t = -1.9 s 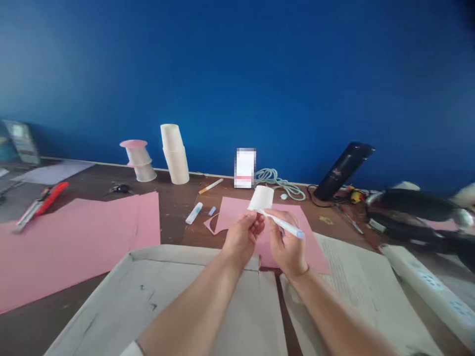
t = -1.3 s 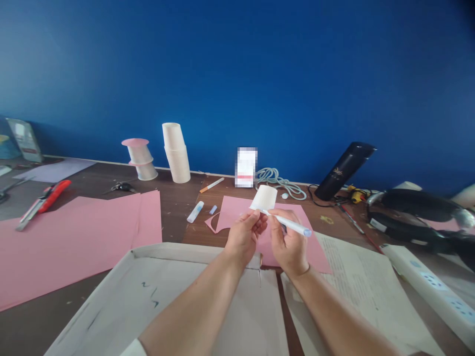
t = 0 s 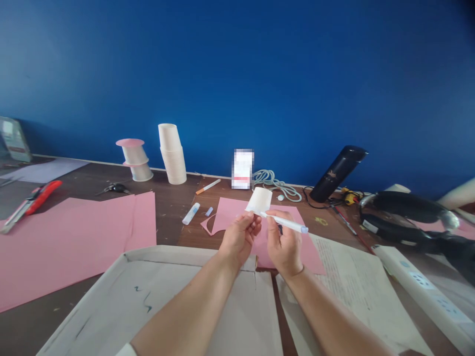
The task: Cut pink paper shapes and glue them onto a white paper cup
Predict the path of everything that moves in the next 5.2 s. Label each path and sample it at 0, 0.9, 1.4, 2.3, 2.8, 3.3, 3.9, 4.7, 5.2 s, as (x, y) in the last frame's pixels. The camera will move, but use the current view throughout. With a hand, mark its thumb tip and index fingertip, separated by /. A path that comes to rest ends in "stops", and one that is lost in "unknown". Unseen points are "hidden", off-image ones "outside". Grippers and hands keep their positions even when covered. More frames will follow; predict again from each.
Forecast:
white paper cup: (259, 202) (264, 197) (274, 203) (256, 216) (256, 214) (259, 213) (277, 227) stops
white marker pen: (286, 222) (293, 217) (301, 218) (298, 220) (290, 221) (299, 219) (344, 215) (316, 208) (317, 206)
small lavender marker cap: (209, 211) (209, 211) (209, 211) (212, 210) (213, 208) (223, 201) (260, 207) (263, 213) (270, 210)
left hand: (254, 213)/(253, 214) (261, 213)/(261, 213) (264, 224)/(266, 222) (210, 210)/(210, 211) (210, 208)/(209, 209) (219, 202)/(218, 200) (247, 211)/(249, 206) (251, 217)/(255, 214) (253, 214)/(255, 206)
right hand: (270, 220)/(266, 215) (276, 208)/(274, 207) (275, 212)/(277, 210) (268, 214)/(267, 213) (271, 219)/(269, 214) (275, 213)/(276, 208) (277, 219)/(270, 209) (271, 212)/(261, 211) (280, 206)/(272, 208)

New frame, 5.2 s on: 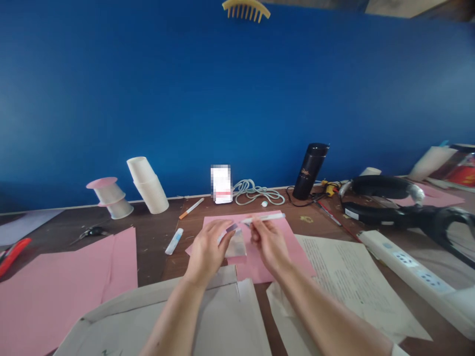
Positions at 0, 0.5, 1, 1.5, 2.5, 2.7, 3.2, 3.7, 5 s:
white paper cup: (237, 244) (236, 245) (190, 222) (191, 222) (178, 236) (175, 239) stops
white marker pen: (266, 219) (292, 220) (284, 228) (284, 228) (285, 224) (286, 226) (284, 222) (256, 208) (240, 230)
small lavender marker cap: (232, 228) (214, 221) (214, 221) (214, 221) hidden hidden hidden (225, 215) (226, 220)
left hand: (231, 231)/(233, 222) (243, 257)/(236, 227) (194, 227)/(179, 215) (192, 225)/(192, 218) (219, 221)/(225, 220) (208, 227)/(214, 229) (218, 219)/(215, 220) (223, 209)/(222, 215) (225, 216)/(227, 217)
right hand: (255, 217)/(250, 219) (283, 206)/(279, 211) (257, 218)/(252, 219) unknown

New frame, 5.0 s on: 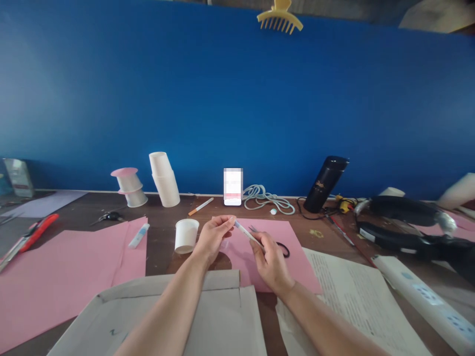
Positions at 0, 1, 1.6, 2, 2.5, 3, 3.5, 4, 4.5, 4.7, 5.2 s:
white marker pen: (249, 235) (296, 221) (307, 230) stops
small lavender marker cap: (237, 223) (292, 214) (301, 218) (301, 218) (301, 218) (301, 218) (301, 218) (301, 218) hidden hidden hidden
clear glue stick cap: hidden hidden hidden (205, 222) (214, 204) hidden hidden hidden hidden hidden hidden
black-handled scissors: (279, 247) (279, 247) (267, 245) (266, 244) (262, 236) (262, 238) (264, 228) (280, 219) (274, 221) (273, 221) (279, 219)
pink paper sheet with round cutout: (260, 254) (260, 254) (260, 254) (260, 254) (256, 253) (254, 250) (254, 249) (217, 201) (248, 221) (247, 221) (269, 264)
left hand: (235, 219)/(236, 220) (209, 227)/(208, 227) (225, 245)/(226, 241) (206, 225)/(204, 222) (214, 234)/(210, 233) (221, 231)/(215, 231) (221, 229)/(220, 233) (192, 203)/(192, 201) (234, 225)/(234, 221) (233, 227)/(235, 223) (243, 266)/(246, 261)
right hand: (254, 243)/(249, 237) (299, 230)/(299, 220) (273, 250)/(274, 241) (271, 250)/(271, 241) (266, 245)/(265, 236) (266, 246)/(263, 237) (267, 236)/(266, 223) (276, 228)/(282, 214) (273, 228)/(280, 216) (273, 228)/(280, 216) (277, 227)/(283, 216)

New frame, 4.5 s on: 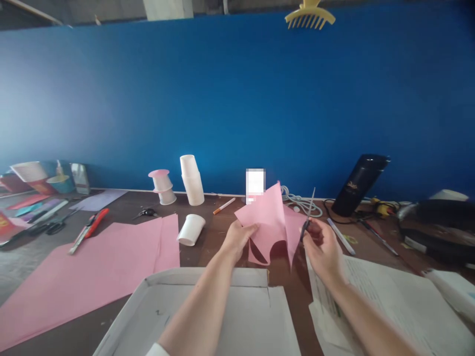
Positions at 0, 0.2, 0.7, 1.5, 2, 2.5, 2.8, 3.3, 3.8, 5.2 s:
white paper cup: (191, 229) (191, 229) (191, 229) (202, 222) (259, 225) (258, 228) (242, 216) stops
white and blue glue stick: (193, 231) (193, 231) (193, 231) (193, 231) (193, 231) (193, 231) (207, 222) (227, 210) (218, 209) (210, 206)
black-handled scissors: (307, 222) (306, 223) (312, 221) (287, 232) (285, 233) (280, 237) (276, 245) stops
pink paper sheet with round cutout: (273, 222) (272, 222) (298, 267) (306, 268) stops
left hand: (262, 225)/(260, 221) (261, 226)/(262, 223) (276, 266)/(276, 262) (208, 226)/(191, 210) (255, 232)/(255, 204) (258, 229)/(251, 209) (210, 224)/(199, 219) (228, 215)/(225, 208) (225, 214)/(221, 207) (222, 211)/(221, 206)
right hand: (303, 230)/(309, 218) (303, 231)/(309, 218) (307, 229)/(313, 218) (290, 240)/(289, 230) (289, 241)/(287, 232) (286, 245)/(284, 235) (286, 249)/(282, 242) (288, 244)/(283, 241) (282, 251)/(281, 248) unknown

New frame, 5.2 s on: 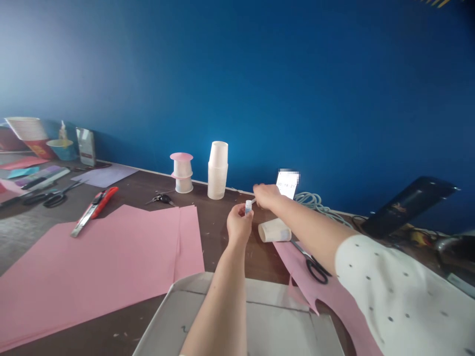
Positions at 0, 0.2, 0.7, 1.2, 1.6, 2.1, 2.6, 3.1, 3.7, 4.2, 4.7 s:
white and blue glue stick: (248, 208) (253, 207) (336, 244) (342, 246) (354, 254) (352, 255) (362, 230) (360, 240) (354, 227) stops
clear glue stick cap: hidden (272, 197) (323, 241) (323, 242) (323, 246) (318, 245) hidden hidden hidden hidden hidden
black-handled scissors: (310, 263) (310, 263) (310, 263) (310, 263) (310, 263) (310, 263) (310, 263) (310, 263) (310, 259) (312, 256) (367, 241)
pink paper sheet with round cutout: (330, 292) (330, 292) (330, 292) (330, 292) (330, 292) (330, 292) (330, 292) (330, 292) (337, 290) (338, 291) (312, 267)
left hand: (251, 212)/(248, 206) (254, 211)/(252, 205) (299, 236)/(307, 227) (297, 239)/(307, 232) (298, 242)/(308, 236) (306, 245)/(311, 238) (295, 234)/(297, 225) (291, 246)/(280, 241) (295, 245)/(286, 239) (301, 256)/(299, 260) (290, 228)/(285, 230)

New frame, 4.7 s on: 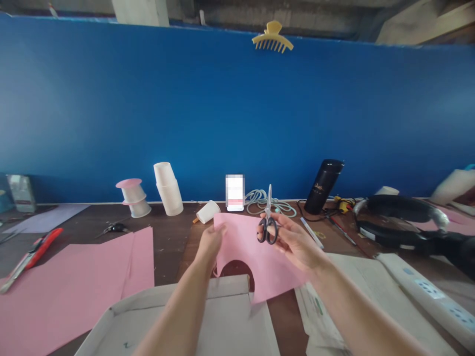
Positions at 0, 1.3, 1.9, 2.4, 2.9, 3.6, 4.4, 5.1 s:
black-handled scissors: (268, 220) (236, 279) (246, 251) (252, 247) stops
pink paper sheet with round cutout: (260, 253) (215, 205) (228, 211) (238, 213) stops
left hand: (229, 225)/(229, 227) (190, 209)/(202, 209) (210, 213)/(216, 214) (226, 221)/(232, 222) unknown
right hand: (270, 225)/(263, 216) (232, 296)/(228, 279) (239, 252)/(239, 254) (245, 251)/(244, 252) stops

